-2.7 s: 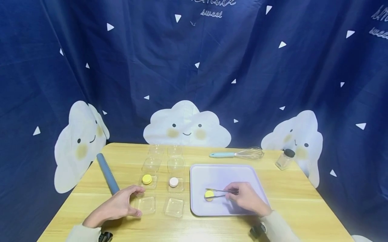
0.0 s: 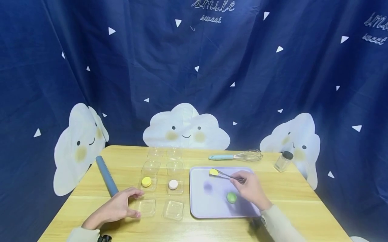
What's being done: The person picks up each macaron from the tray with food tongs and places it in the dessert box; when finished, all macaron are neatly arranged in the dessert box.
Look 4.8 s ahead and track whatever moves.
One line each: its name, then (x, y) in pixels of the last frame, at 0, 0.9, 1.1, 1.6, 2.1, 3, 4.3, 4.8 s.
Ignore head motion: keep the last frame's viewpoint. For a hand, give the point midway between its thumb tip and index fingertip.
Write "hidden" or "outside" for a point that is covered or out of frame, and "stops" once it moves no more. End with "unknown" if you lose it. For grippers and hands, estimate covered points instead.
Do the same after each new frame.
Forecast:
metal food tongs: (229, 177) (219, 156) (212, 154) (195, 152) (172, 164) (153, 192) (153, 201) (153, 201)
yellow macaron: (213, 173) (203, 151) (196, 148) (180, 147) (156, 162) (140, 197) (143, 207) (143, 207)
right hand: (230, 181) (219, 159) (214, 157) (197, 155) (174, 166) (157, 194) (159, 203) (158, 202)

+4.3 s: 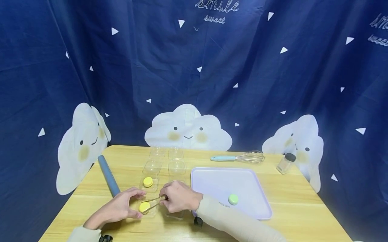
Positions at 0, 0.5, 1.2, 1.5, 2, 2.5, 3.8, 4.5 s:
metal food tongs: (155, 202) (154, 202) (155, 200) (158, 197) (170, 179) (192, 165) (252, 164) (255, 182)
left hand: (143, 206) (143, 205) (143, 205) (142, 202) (141, 194) (146, 185) (173, 188) (171, 201)
right hand: (160, 203) (159, 202) (159, 199) (161, 197) (172, 180) (193, 167) (255, 167) (259, 184)

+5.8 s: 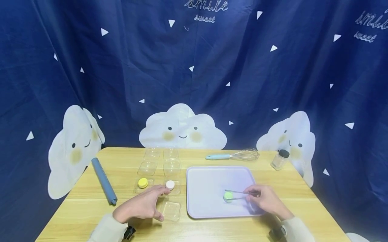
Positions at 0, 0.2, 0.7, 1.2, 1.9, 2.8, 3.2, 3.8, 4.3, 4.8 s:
metal food tongs: (242, 194) (242, 194) (241, 195) (240, 195) (241, 195) (245, 181) (247, 172) (240, 159) (226, 156) (211, 164)
green macaron: (228, 196) (228, 196) (228, 196) (228, 196) (228, 195) (232, 179) (233, 168) (226, 154) (211, 151) (196, 161)
right hand: (244, 197) (244, 197) (243, 198) (243, 199) (243, 197) (248, 184) (249, 175) (242, 161) (227, 157) (213, 166)

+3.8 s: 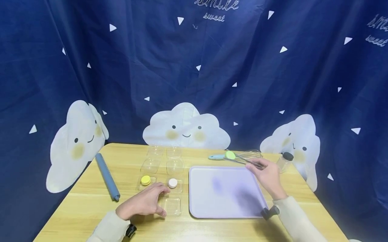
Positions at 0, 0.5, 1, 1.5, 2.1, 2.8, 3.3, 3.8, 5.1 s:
metal food tongs: (244, 161) (230, 157) (215, 165) (200, 177) (189, 193) (185, 201) (185, 203) (185, 202) (190, 196)
green macaron: (230, 155) (216, 151) (200, 161) (184, 177) (174, 194) (172, 204) (173, 207) stops
right hand: (247, 164) (231, 159) (217, 167) (201, 179) (190, 196) (188, 203) (188, 205) (188, 205) (193, 198)

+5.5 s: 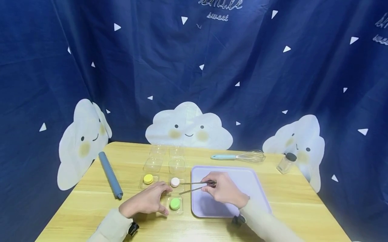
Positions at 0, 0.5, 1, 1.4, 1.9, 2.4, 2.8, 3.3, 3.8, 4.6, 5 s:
metal food tongs: (198, 186) (212, 175) (226, 165) (237, 160) (252, 157) (264, 156) (269, 158) (274, 163) (279, 169) (277, 183) (274, 182)
right hand: (200, 188) (213, 178) (229, 168) (238, 164) (254, 159) (267, 159) (273, 161) (277, 165) (283, 172) (282, 183) (279, 184)

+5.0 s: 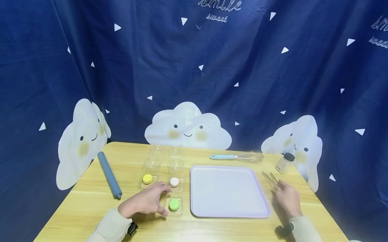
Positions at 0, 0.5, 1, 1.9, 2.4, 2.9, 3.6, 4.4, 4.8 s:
left hand: (168, 205) (167, 204) (166, 200) (148, 166) (135, 141) (131, 121) (137, 110) (154, 134) (155, 142)
right hand: (278, 183) (278, 183) (280, 180) (274, 153) (251, 132) (223, 116) (185, 110) (162, 139) (160, 144)

